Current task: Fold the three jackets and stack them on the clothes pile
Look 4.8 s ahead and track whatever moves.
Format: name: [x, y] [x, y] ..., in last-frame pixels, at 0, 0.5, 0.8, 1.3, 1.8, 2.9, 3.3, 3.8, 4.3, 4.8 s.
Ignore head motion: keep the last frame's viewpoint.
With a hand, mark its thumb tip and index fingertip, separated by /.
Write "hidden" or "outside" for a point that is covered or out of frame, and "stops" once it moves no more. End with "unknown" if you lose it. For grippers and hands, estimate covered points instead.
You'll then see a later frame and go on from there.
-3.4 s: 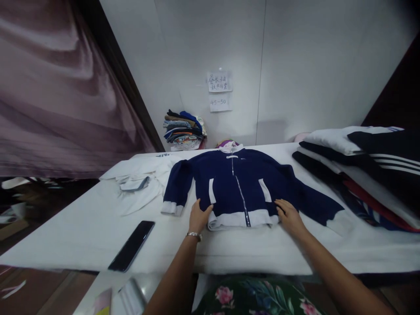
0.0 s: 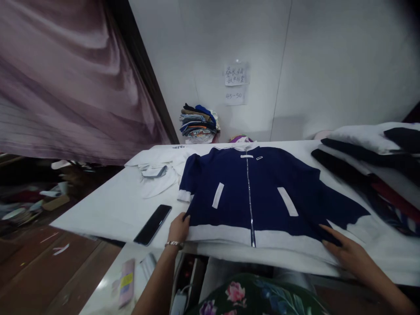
left hand: [188, 217]/[190, 219] [194, 213]/[190, 207] [214, 217]/[208, 206] [213, 216]/[208, 206] [213, 217]/[208, 208] [211, 218]/[208, 210] [213, 218]/[210, 209] [194, 203]/[190, 196] [188, 192]/[188, 190] [145, 130]/[141, 127]

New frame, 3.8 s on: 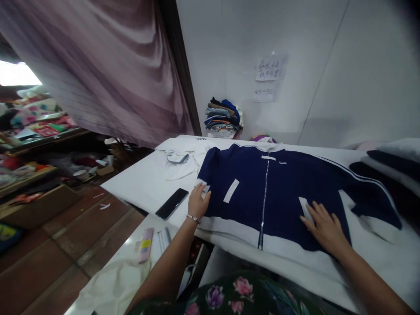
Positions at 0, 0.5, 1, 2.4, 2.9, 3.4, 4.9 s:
left hand: [209, 192]/[206, 185] [205, 181]/[205, 179] [175, 118]/[172, 115] [209, 207]/[207, 201] unknown
right hand: [304, 219]/[305, 206] [302, 226]/[300, 208] [301, 227]/[302, 214] [318, 222]/[315, 216] [347, 264]/[342, 246] [335, 248]/[331, 230] [355, 239]/[356, 230]

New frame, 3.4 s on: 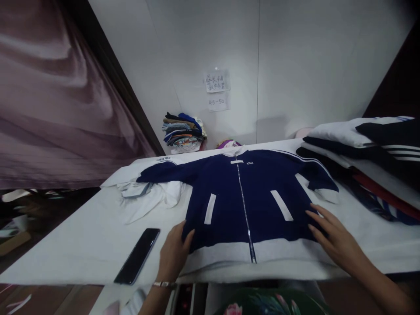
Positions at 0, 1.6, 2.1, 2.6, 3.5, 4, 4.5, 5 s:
left hand: [192, 234]/[188, 223] [184, 231]/[182, 233] [195, 186]/[192, 189] [190, 184]/[187, 185] [207, 228]/[208, 219] [207, 261]/[216, 248] [199, 264]/[213, 257] [228, 236]/[228, 221]
right hand: [311, 230]/[303, 215] [320, 213]/[318, 204] [294, 179]/[299, 176] [295, 173]/[296, 171] [299, 224]/[292, 213] [312, 253]/[298, 236] [329, 257]/[307, 248] [296, 229]/[287, 214]

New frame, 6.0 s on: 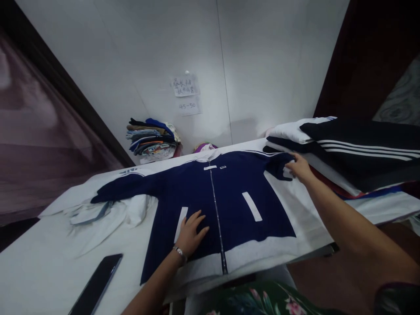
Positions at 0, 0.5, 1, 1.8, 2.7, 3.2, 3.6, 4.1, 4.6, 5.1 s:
navy zip jacket with white trim: [216, 204] [215, 205] [215, 206] [210, 209] [201, 212] [202, 206] stops
left hand: [207, 227]/[207, 216] [231, 188]/[239, 194] [250, 196]/[246, 198] unknown

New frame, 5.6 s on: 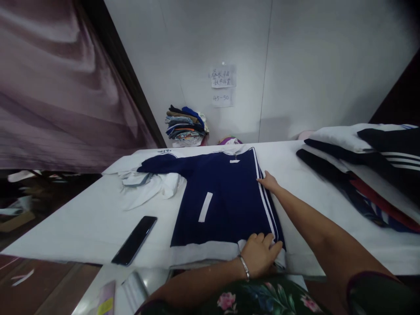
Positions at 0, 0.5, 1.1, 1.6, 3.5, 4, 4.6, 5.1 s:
navy zip jacket with white trim: [228, 196] [228, 200] [229, 199] [229, 199] [229, 199] [225, 198] [224, 198] [220, 205]
right hand: [258, 179]/[263, 172] [260, 185]/[262, 176] [251, 226]/[247, 211] [251, 225]/[248, 211] [252, 225]/[249, 212] [248, 218]/[245, 201] [259, 175]/[258, 172] [250, 148]/[252, 150]

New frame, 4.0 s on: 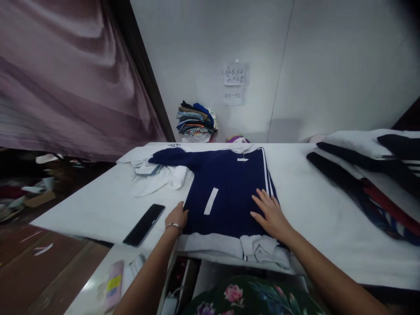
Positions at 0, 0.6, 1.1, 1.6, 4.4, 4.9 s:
navy zip jacket with white trim: [231, 194] [229, 194] [225, 201] hidden hidden [239, 196]
left hand: [186, 210]/[184, 203] [260, 204]/[257, 191] [261, 208]/[259, 192] [260, 207]/[260, 190] unknown
right hand: [253, 214]/[251, 199] [267, 174]/[265, 171] [259, 147]/[261, 149] unknown

